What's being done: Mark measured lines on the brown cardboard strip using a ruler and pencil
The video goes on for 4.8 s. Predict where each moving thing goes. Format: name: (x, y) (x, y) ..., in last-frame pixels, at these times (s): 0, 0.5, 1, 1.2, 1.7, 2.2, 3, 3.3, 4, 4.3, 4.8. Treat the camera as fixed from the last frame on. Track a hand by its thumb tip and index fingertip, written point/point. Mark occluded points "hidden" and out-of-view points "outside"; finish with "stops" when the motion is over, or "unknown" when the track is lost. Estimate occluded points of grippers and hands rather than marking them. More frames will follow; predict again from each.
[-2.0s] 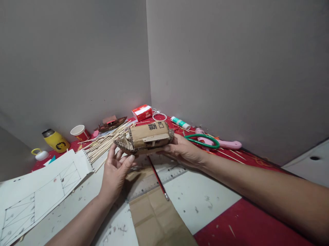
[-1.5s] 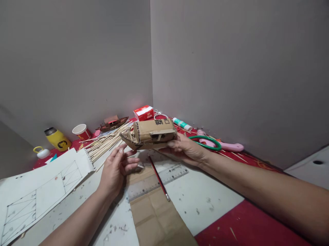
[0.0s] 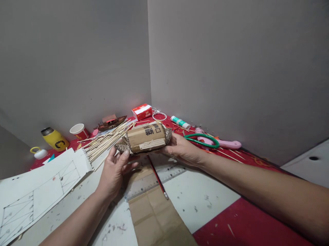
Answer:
cardboard model boat: (144, 138) (136, 135) (136, 136) (134, 136) (136, 137) (137, 137) (141, 140) (134, 136) (132, 135) stops
left hand: (129, 150)/(123, 146) (126, 148)/(119, 145) (126, 148)/(117, 139) (125, 149)/(118, 144) (126, 149)/(120, 145) (126, 149)/(120, 148) (130, 152)/(117, 139) (124, 148)/(118, 144) (123, 147)/(119, 148) (122, 147)/(120, 147) (120, 147)/(118, 147)
right hand: (159, 152)/(152, 134) (164, 133)/(159, 127) (168, 132)/(163, 125) (168, 129)/(168, 116) (163, 136)/(161, 120) (166, 136)/(166, 117) (173, 184)/(161, 162) (167, 185)/(154, 178) (166, 177)/(153, 170) (164, 175)/(152, 170) (163, 164)/(151, 157)

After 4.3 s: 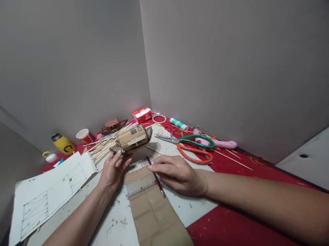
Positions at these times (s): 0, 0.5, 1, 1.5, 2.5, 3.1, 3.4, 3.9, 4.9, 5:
cardboard model boat: (132, 139) (131, 137) (127, 137) (126, 148) (126, 156) (120, 153) (131, 158) (139, 147) (150, 130) (149, 131)
left hand: (124, 150)/(121, 150) (122, 150)/(120, 150) (122, 149)/(118, 146) (122, 166)/(116, 159) (121, 175)/(112, 168) (114, 172)/(110, 170) (119, 173)/(117, 169) (118, 174)/(120, 166) (140, 193)/(136, 179) (141, 194)/(137, 179)
right hand: (159, 174)/(147, 170) (159, 164)/(147, 159) (158, 149)/(158, 124) (156, 155)/(147, 136) (158, 154)/(149, 139) (154, 154)/(150, 128) (151, 169)/(145, 135) (155, 155)/(151, 141) (160, 136)/(159, 127) (161, 135)/(158, 126)

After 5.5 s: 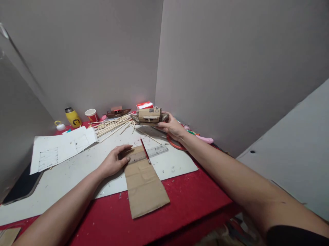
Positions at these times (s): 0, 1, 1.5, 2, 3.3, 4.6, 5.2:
cardboard model boat: (149, 116) (148, 124) (155, 98) (144, 96) (145, 108) (151, 113) (151, 113)
right hand: (156, 125)/(160, 113) (154, 125)/(154, 121) (161, 103)/(162, 100) (149, 98)/(150, 96) (157, 110)/(157, 108) (160, 106)/(161, 107) (158, 167)/(153, 160)

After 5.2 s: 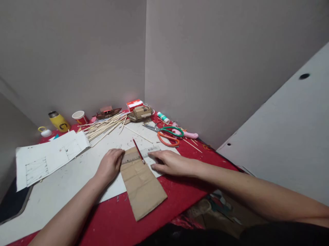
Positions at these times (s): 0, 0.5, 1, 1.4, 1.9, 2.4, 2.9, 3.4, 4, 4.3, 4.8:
red and black pencil: (139, 151) (139, 151) (135, 152) (153, 127) (158, 148) (156, 149) (149, 188) (143, 188) (147, 187) (148, 187) (148, 184)
left hand: (122, 156)/(126, 154) (124, 158)/(125, 153) (129, 161)/(128, 153) (129, 163)/(128, 158) (126, 165)/(125, 160) (126, 153)/(128, 156) (128, 157)/(130, 157) stops
right hand: (153, 167)/(147, 161) (156, 145)/(149, 140) (138, 147)/(138, 151) (146, 136)/(146, 138) (150, 155)/(142, 150) (153, 157)/(143, 155) (150, 199)/(139, 195) (146, 199)/(133, 197) (144, 194)/(142, 197) (144, 192)/(143, 196) (143, 190)/(142, 194)

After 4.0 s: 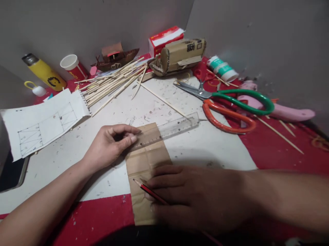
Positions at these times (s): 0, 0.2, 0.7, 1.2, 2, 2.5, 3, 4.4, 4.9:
red and black pencil: (170, 206) (173, 206) (173, 205) (237, 151) (202, 135) (186, 132) (190, 128) (170, 192) (165, 191)
right hand: (163, 217)/(158, 212) (163, 212)/(160, 209) (163, 213)/(160, 209) (227, 152)/(191, 131) (176, 125)/(166, 123) (169, 127)/(165, 128) (171, 124)/(163, 123) (171, 202)/(155, 198) (170, 202)/(153, 202)

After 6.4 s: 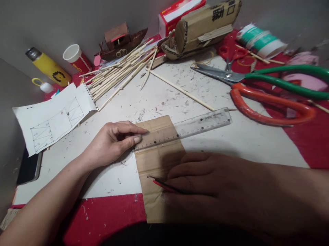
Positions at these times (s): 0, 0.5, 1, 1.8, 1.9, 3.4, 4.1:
clear plastic ruler: (178, 131) (179, 131) (177, 133) (170, 135) (171, 135) (170, 133) (169, 130)
red and black pencil: (177, 192) (179, 193) (246, 170) (214, 165) stops
right hand: (190, 206)/(164, 201) (189, 206)/(162, 202) (179, 166)/(161, 161) (165, 154)/(161, 159) stops

